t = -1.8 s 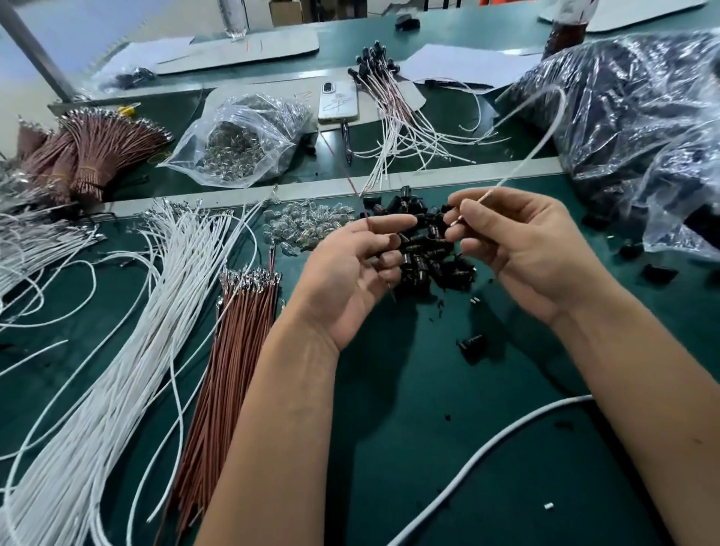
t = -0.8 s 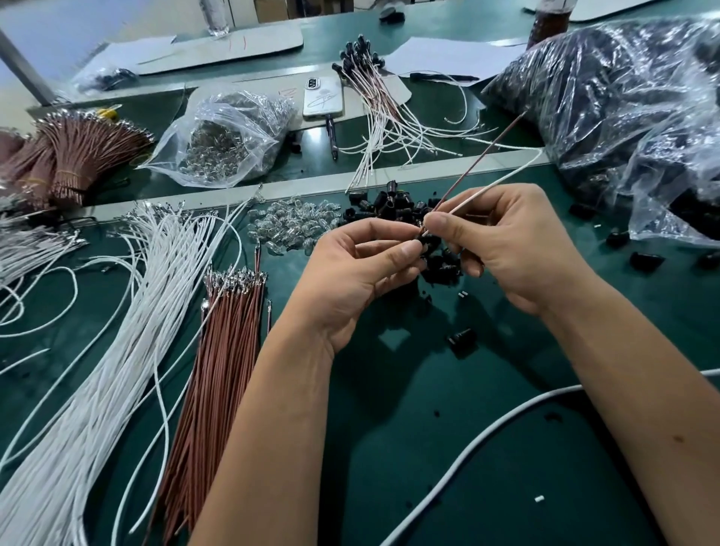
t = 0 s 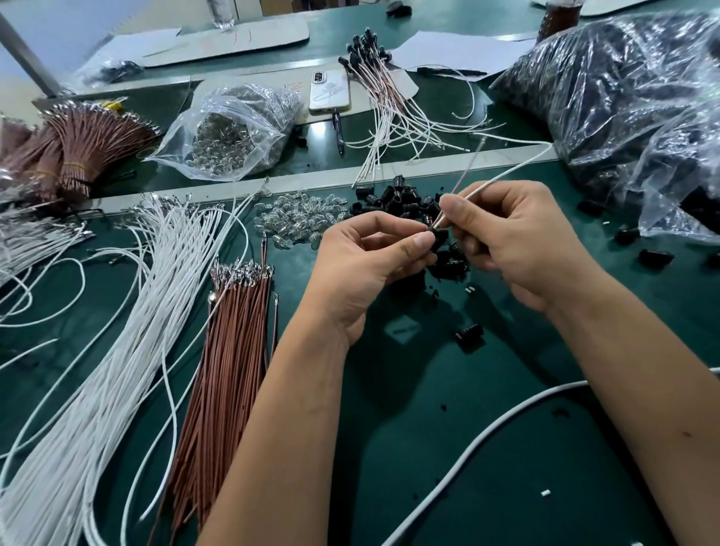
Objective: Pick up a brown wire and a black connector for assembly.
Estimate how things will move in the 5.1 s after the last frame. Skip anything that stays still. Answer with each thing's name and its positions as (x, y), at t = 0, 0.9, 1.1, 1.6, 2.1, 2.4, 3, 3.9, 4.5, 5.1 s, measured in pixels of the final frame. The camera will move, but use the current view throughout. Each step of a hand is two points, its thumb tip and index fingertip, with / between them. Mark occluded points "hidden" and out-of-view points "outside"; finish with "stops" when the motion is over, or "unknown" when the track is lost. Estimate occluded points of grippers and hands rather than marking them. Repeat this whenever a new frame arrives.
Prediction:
white wire: (547, 146) (552, 142) (556, 161) (543, 177) (544, 174) (550, 163) (543, 172) (532, 152) (535, 159) (535, 157)
brown wire: (461, 180) (459, 196) (459, 187) (460, 204) (460, 189) (467, 198) (467, 193) (450, 199) (462, 195) (450, 187)
black connector socket: (436, 236) (438, 231) (436, 229) (435, 229) (435, 229) (440, 228) (438, 230) (435, 217) (452, 231) (443, 231)
left hand: (429, 244)/(422, 237) (436, 240)/(423, 232) (422, 228)/(425, 227) (422, 237)/(426, 234) (421, 237)/(423, 230) (405, 239)/(426, 231) (431, 250)/(430, 232) (430, 233)/(421, 224) (444, 240)/(444, 233) (442, 248)/(432, 231)
right hand: (443, 200)/(447, 226) (444, 196)/(453, 224) (444, 200)/(457, 216) (452, 201)/(454, 221) (446, 200)/(461, 221) (444, 204)/(459, 221) (443, 206)/(456, 224) (456, 181)/(464, 224) (452, 189)/(464, 213) (445, 196)/(456, 219)

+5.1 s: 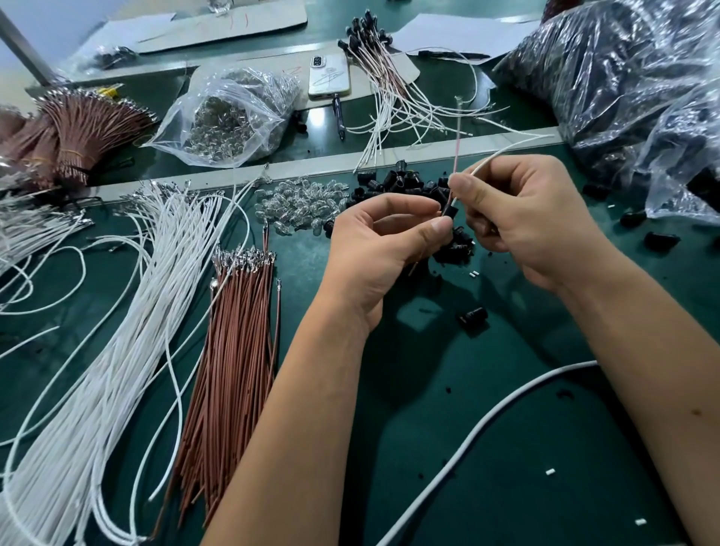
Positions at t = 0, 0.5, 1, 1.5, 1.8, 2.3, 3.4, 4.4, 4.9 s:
white wire: (542, 136) (541, 117) (506, 123) (470, 131) (404, 148) (414, 205) (429, 332) (437, 356) (441, 344)
brown wire: (454, 169) (455, 184) (434, 187) (430, 200) (410, 190) (425, 279) (401, 280) stops
black connector socket: (448, 214) (451, 211) (443, 216) (444, 217) (426, 201) (409, 199) (404, 208) (411, 216) (412, 210)
left hand: (446, 231)/(436, 214) (449, 226)/(441, 214) (446, 236)/(436, 211) (447, 229)/(439, 208) (426, 205)/(414, 186) (405, 191)/(400, 173) (400, 200)/(396, 186) (409, 209)/(406, 194) (407, 205)/(405, 190)
right hand: (449, 178)/(461, 202) (459, 170)/(455, 203) (449, 171)/(442, 207) (467, 157)/(456, 200) (418, 223)/(427, 237) (412, 262)/(416, 279) (412, 257)/(411, 273) (413, 233)/(418, 246) (410, 249)/(420, 261)

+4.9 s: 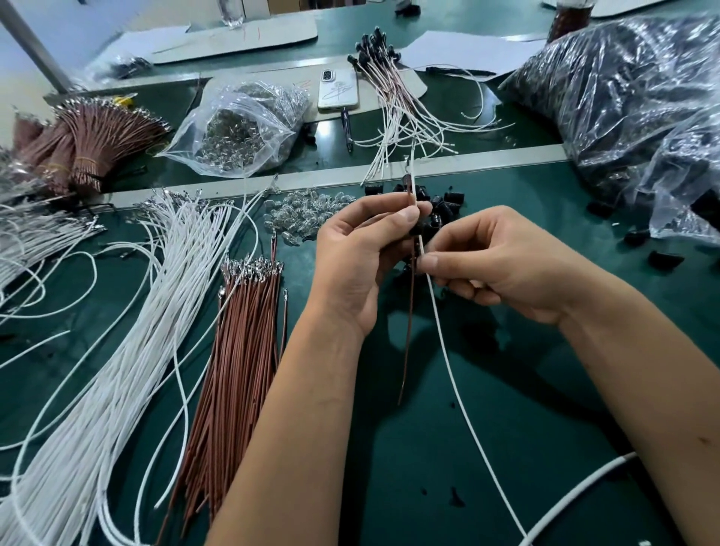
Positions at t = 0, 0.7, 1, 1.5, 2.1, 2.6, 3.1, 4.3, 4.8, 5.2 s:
white wire: (446, 358) (460, 363) (462, 365) (466, 363) (465, 362) (467, 364) (471, 365) (476, 367) (484, 365) (484, 366)
brown wire: (412, 290) (420, 298) (418, 294) (426, 302) (430, 314) (432, 321) (431, 325) (435, 332) (445, 321) (444, 318)
black connector socket: (419, 225) (421, 229) (423, 228) (427, 227) (421, 225) (422, 226) (430, 233) (441, 239) (455, 228) (457, 226)
left hand: (414, 220)/(413, 206) (419, 222)/(418, 209) (420, 222)/(420, 211) (421, 222)/(419, 211) (416, 206)/(415, 208) (416, 208)/(419, 212) (428, 213)/(428, 215) (442, 223)/(437, 222) (460, 253)/(446, 232) (464, 249)/(449, 239)
right hand: (416, 263)/(426, 275) (418, 271)/(423, 284) (416, 269)/(418, 280) (415, 274)/(428, 284) (418, 286)/(418, 291) (424, 260)/(422, 267) (451, 195)/(434, 206) (448, 201)/(439, 203) (466, 190)/(460, 196) (467, 189)/(462, 196)

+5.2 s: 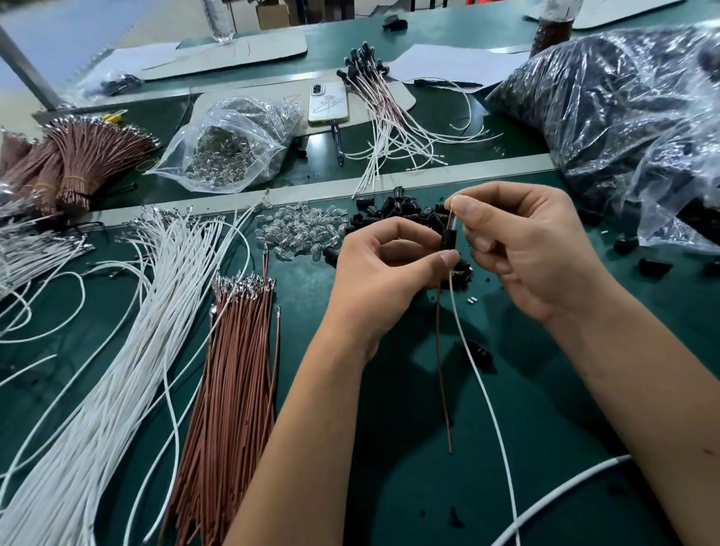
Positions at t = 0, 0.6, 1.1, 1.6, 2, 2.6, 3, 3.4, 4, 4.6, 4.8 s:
white wire: (479, 381) (479, 383) (487, 381) (474, 373) (473, 373) (477, 375) (476, 373) (476, 362) (482, 375) (477, 373) (479, 370)
brown wire: (438, 332) (433, 340) (437, 348) (441, 322) (442, 327) (445, 333) (446, 335) (451, 337) (449, 342) (445, 338) (451, 335)
black connector socket: (448, 240) (446, 234) (441, 243) (405, 215) (409, 216) (408, 215) (405, 214) (407, 214) (415, 217) (413, 211) (410, 208)
left hand: (455, 263)/(441, 253) (452, 256)/(441, 242) (453, 272)/(435, 249) (426, 240)/(410, 217) (426, 241)/(413, 222) (427, 236)/(411, 220) (423, 234)/(409, 221) (427, 232)/(419, 222) (435, 241)/(421, 220) (430, 234)/(420, 211) (424, 227)/(425, 214)
right hand: (456, 203)/(451, 210) (453, 215)/(445, 222) (443, 219)/(434, 228) (419, 260)/(414, 266) (413, 263)/(411, 268) (411, 272)/(420, 280) (414, 273)/(419, 279) (411, 253)/(421, 269) (415, 263)/(412, 269) (420, 253)/(414, 253) (414, 253)/(411, 258)

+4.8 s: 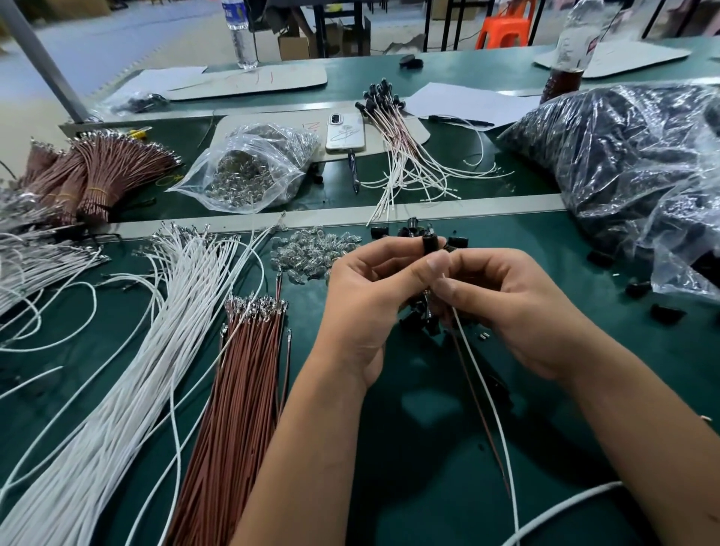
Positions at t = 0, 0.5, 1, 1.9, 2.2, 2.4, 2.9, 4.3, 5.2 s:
white wire: (495, 412) (503, 417) (514, 414) (517, 414) (518, 416) (516, 416) (519, 415) (508, 414) (526, 411)
brown wire: (467, 374) (488, 380) (496, 372) (503, 372) (504, 377) (503, 374) (505, 375) (469, 368) (482, 365)
black connector socket: (431, 244) (431, 248) (433, 243) (439, 246) (436, 245) (433, 241) (423, 241) (446, 256) (456, 256)
left hand: (445, 264)/(445, 251) (432, 253)/(435, 254) (440, 265)/(437, 252) (449, 272)/(441, 249) (446, 270)/(439, 249) (441, 266)/(437, 248) (438, 257)/(437, 251) (453, 284)/(451, 253) (459, 282)/(456, 253)
right hand: (432, 288)/(427, 292) (436, 291)/(433, 301) (431, 288)/(434, 294) (440, 286)/(436, 293) (437, 290)/(437, 295) (435, 297)/(438, 301) (439, 296)/(439, 300) (443, 275)/(440, 271) (447, 272)/(446, 281)

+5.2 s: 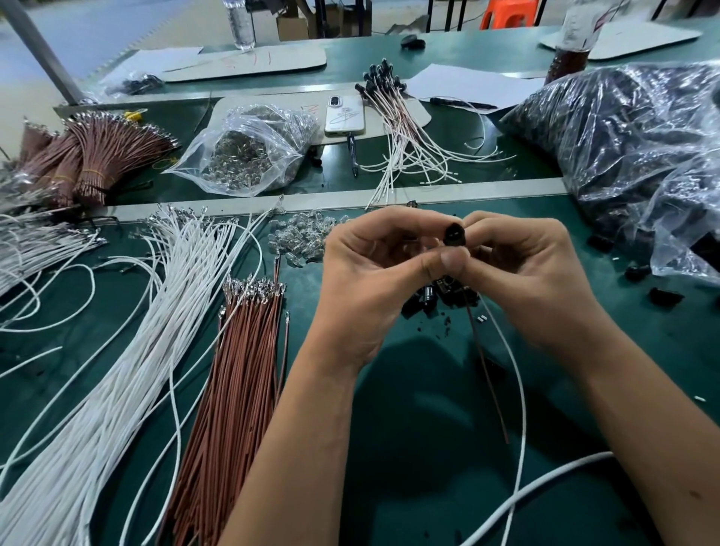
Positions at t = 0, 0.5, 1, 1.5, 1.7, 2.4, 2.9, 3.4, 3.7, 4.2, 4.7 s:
white wire: (521, 388) (514, 394) (528, 392) (534, 395) (527, 398) (494, 386) (399, 382) (404, 387) (401, 387) (399, 410) (407, 425)
brown wire: (478, 343) (478, 346) (486, 356) (514, 356) (509, 357) (475, 341) (341, 321) (346, 327) (348, 331) (357, 352) (392, 304)
black connector socket: (454, 235) (456, 236) (433, 224) (434, 233) (430, 232) (401, 220) (271, 209) (278, 209) (288, 210) (411, 239) (444, 260)
left hand: (457, 262)/(454, 232) (462, 261)/(455, 225) (454, 244)/(435, 233) (445, 239)/(436, 243) (442, 232)/(437, 243) (402, 220)/(403, 235) (277, 210)/(285, 221) (285, 208)/(298, 218) (294, 211)/(307, 219) (407, 243)/(411, 247) (438, 272)/(445, 255)
right hand: (445, 251)/(444, 261) (436, 259)/(448, 273) (434, 257)/(438, 270) (436, 248)/(431, 275) (430, 249)/(426, 270) (414, 240)/(408, 266) (319, 263)/(326, 257) (320, 233)/(319, 242) (329, 245)/(325, 246) (445, 202)/(444, 236) (460, 238)/(454, 237)

